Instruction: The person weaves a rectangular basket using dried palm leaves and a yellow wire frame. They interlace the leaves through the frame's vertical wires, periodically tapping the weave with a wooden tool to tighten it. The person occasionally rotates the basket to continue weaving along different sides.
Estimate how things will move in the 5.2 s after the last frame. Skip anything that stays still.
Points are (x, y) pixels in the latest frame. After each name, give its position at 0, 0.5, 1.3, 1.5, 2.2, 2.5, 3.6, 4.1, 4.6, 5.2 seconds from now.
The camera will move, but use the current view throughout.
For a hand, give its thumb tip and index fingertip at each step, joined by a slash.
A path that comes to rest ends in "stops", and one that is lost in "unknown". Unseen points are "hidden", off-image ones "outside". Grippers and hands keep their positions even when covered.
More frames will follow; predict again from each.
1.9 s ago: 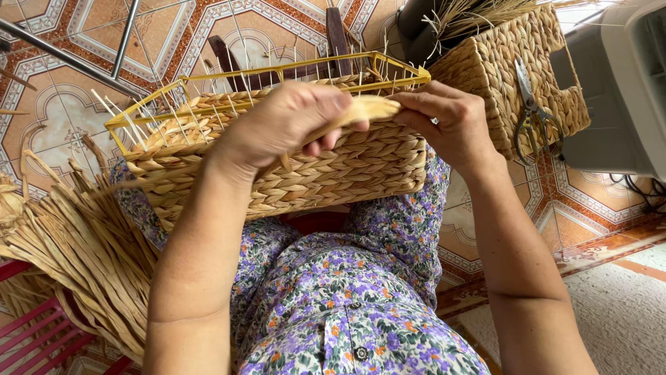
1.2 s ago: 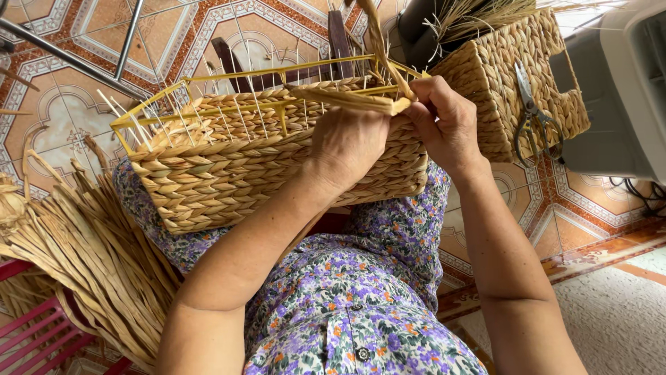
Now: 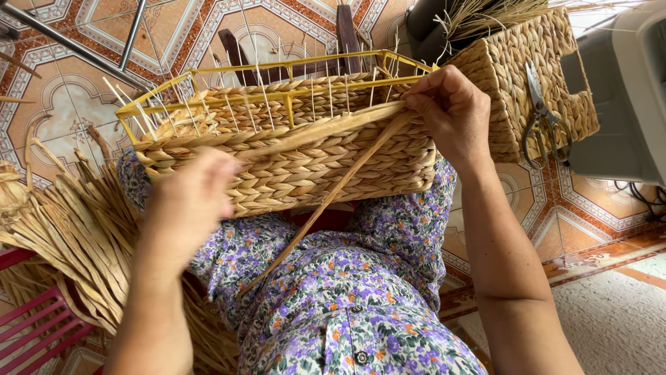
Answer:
long dried palm leaf strand: (312, 133) (306, 116) (269, 69) (326, 42) (368, 55) (365, 43) (225, 148) (313, 124) (333, 167) (357, 133)
thin dried palm leaf strand: (331, 198) (301, 130) (222, 144) (275, 142) (300, 177) (300, 177) (362, 106) (247, 186) (256, 199) (264, 140)
left hand: (234, 166)/(237, 169) (402, 126)/(384, 114) (387, 115)/(366, 92) (388, 99)/(378, 98) (395, 118)/(393, 115) (396, 121)/(393, 104) (362, 110)/(365, 98) (372, 107)/(377, 107) (385, 131)/(390, 123) (340, 138)/(332, 101)
right hand: (411, 94)/(417, 90) (411, 89)/(418, 85) (399, 90)/(401, 83) (404, 93)/(408, 84) (405, 88)/(404, 87) (400, 85)/(397, 84) (375, 116)/(374, 100) (392, 94)/(395, 87) (391, 95)/(388, 94) (383, 95)/(385, 92)

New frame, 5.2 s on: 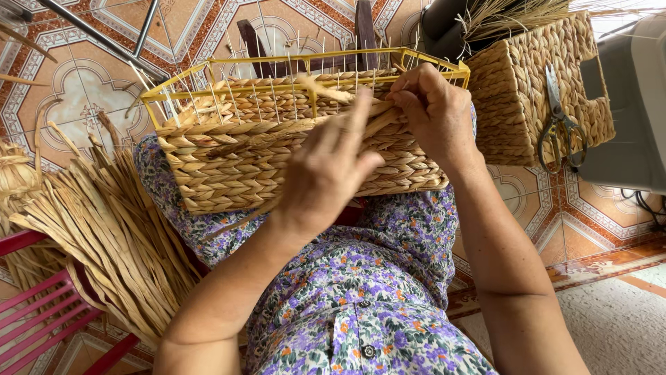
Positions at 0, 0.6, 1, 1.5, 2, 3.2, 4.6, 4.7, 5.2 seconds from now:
rectangular woven basket with yellow wire frame: (304, 135) (302, 134) (305, 133) (306, 132) (306, 133) (313, 131) (317, 130) stops
long dried palm leaf strand: (369, 127) (336, 67) (403, 39) (322, 116) (238, 149) (328, 166) (226, 137) (250, 116) (241, 121)
thin dried palm leaf strand: (276, 130) (228, 139) (278, 122) (348, 143) (357, 116) (266, 124) (343, 129) (330, 150) (344, 125)
left hand: (352, 131)/(347, 94) (374, 112)/(348, 95) (381, 97)/(378, 104) (321, 111)/(305, 110) (349, 106)/(344, 106) (316, 114)/(310, 110) (336, 116)/(335, 107) (312, 117)/(308, 111) (322, 131)/(318, 123)
right hand: (398, 90)/(400, 86) (383, 89)/(389, 85) (401, 82)/(403, 81) (381, 88)/(387, 85) (365, 120)/(358, 96) (369, 97)/(368, 97) (351, 93)/(349, 90) (349, 104)/(341, 99) (372, 83)/(376, 90)

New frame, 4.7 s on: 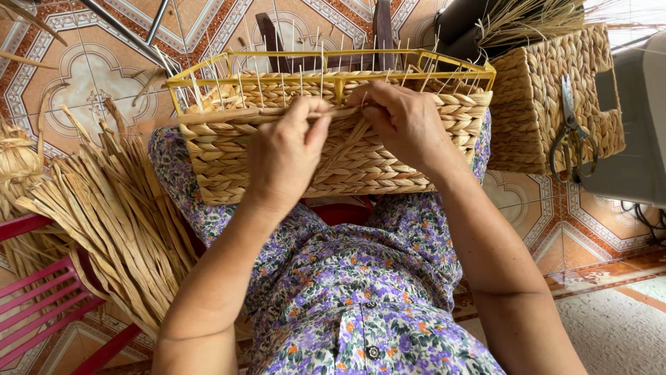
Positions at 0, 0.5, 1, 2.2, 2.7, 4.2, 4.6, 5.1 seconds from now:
rectangular woven basket with yellow wire frame: (332, 129) (334, 131) (333, 134) (341, 129) (346, 125) (371, 126) (363, 123) (359, 129)
long dried palm leaf strand: (265, 112) (255, 117) (234, 108) (327, 168) (347, 148) (359, 195) (359, 159) (323, 103)
thin dried palm leaf strand: (343, 151) (359, 127) (306, 72) (389, 65) (392, 77) hidden hidden hidden
left hand: (328, 117)/(325, 111) (336, 131)/(333, 123) (353, 141)/(331, 131) (342, 96)/(343, 99) (353, 100)/(336, 112) (268, 190)/(246, 163) (377, 179)/(353, 99) (303, 135)/(286, 122)
right hand: (365, 106)/(359, 101) (392, 86)/(395, 94) (355, 102)/(356, 90) (366, 120)/(354, 98) (502, 131)/(505, 117) (515, 122)/(503, 116) (510, 101)/(514, 87) (345, 113)/(345, 100)

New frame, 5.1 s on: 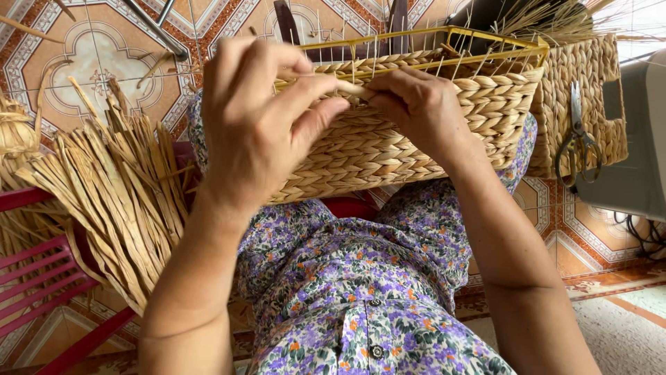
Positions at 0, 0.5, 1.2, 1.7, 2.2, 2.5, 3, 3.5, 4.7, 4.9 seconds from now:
long dried palm leaf strand: (349, 89) (418, 44) (411, 53) (281, 121) (339, 90) (264, 128) (337, 111) (322, 146) (314, 156) (356, 120)
left hand: (340, 112)/(323, 98) (374, 91)/(363, 80) (395, 103)/(391, 103) (369, 139)/(351, 105) (338, 95)/(313, 86) (349, 91)/(344, 98) (342, 117)/(331, 88) (279, 124)/(272, 110) unknown
right hand: (372, 99)/(374, 86) (397, 88)/(400, 81) (403, 70)/(401, 70) (383, 85)/(386, 78) (358, 91)/(360, 87) (365, 86)/(369, 81) (355, 90)/(350, 91) (378, 93)/(380, 78) (410, 113)/(406, 102) (375, 101)/(376, 86)

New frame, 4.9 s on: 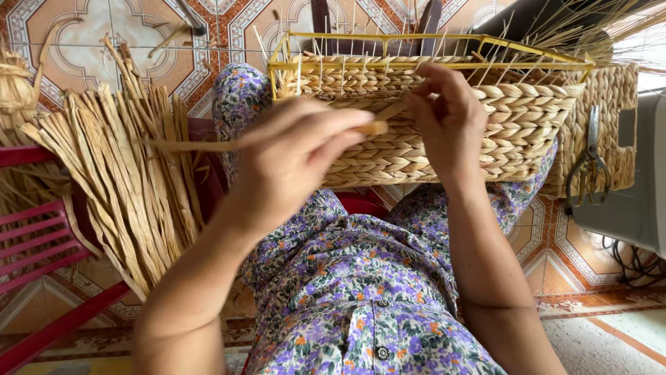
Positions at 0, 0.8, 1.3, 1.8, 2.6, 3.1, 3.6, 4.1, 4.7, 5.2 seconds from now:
long dried palm leaf strand: (390, 110) (359, 162) (372, 110) (333, 42) (312, 103) (353, 91) (346, 124) (346, 133) (344, 95) (348, 50)
yellowish dried palm leaf strand: (255, 143) (268, 109) (272, 150) (245, 145) (365, 115) (241, 98) (332, 17) (212, 115) (228, 139) (247, 139)
left hand: (352, 142)/(348, 130) (400, 97)/(386, 96) (374, 113)/(375, 104) (388, 94)/(371, 85) (349, 117)/(338, 97) (356, 94)/(347, 77) (362, 88)/(360, 82) (342, 105)/(337, 84) (326, 104)/(330, 94) (344, 88)/(345, 86)
right hand: (416, 94)/(421, 78) (413, 108)/(418, 107) (421, 67)/(422, 70) (400, 80)/(404, 76) (387, 76)/(394, 73) (364, 97)/(365, 80) (383, 80)/(391, 71) (369, 90)/(364, 88) (365, 88)/(366, 81) (364, 82)/(368, 77)

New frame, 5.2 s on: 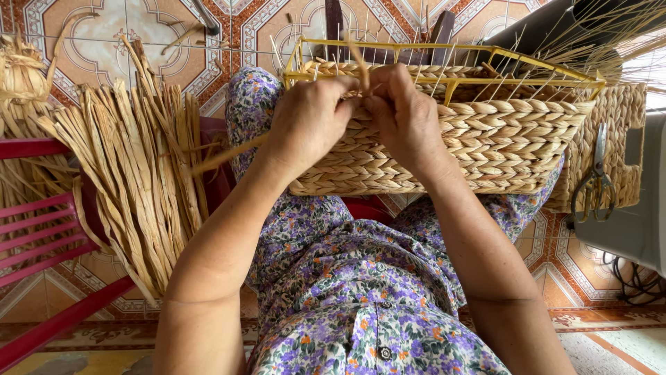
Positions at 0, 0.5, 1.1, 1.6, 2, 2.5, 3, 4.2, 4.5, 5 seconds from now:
rectangular woven basket with yellow wire frame: (436, 123) (437, 121) (438, 120) (436, 121) (438, 121) (436, 117) (430, 117) (420, 117) stops
long dried palm leaf strand: (358, 60) (324, 105) (299, 101) (334, 102) (338, 114) (322, 114) (297, 77) (284, 93) stops
yellowish dried palm leaf strand: (255, 143) (325, 139) (233, 140) (309, 44) (234, 109) (216, 138) (205, 129) (264, 165) stops
thick pale dried palm leaf strand: hidden hidden hidden hidden hidden hidden hidden hidden (161, 167) (30, 293)
left hand: (353, 97)/(354, 96) (318, 108)/(309, 103) (327, 107)/(329, 97) (338, 98)/(329, 90) (332, 113)/(328, 105) (290, 114)/(274, 91) (280, 79)/(269, 89) (185, 121)/(166, 124) (169, 150)/(168, 153) outside
right hand: (372, 92)/(377, 88) (362, 96)/(358, 96) (366, 101)/(364, 92) (351, 92)/(356, 88) (346, 92)/(340, 92) (340, 86)/(344, 83) (322, 93)/(322, 90) (367, 103)/(364, 99) (379, 117)/(374, 114) (273, 253)/(251, 217)

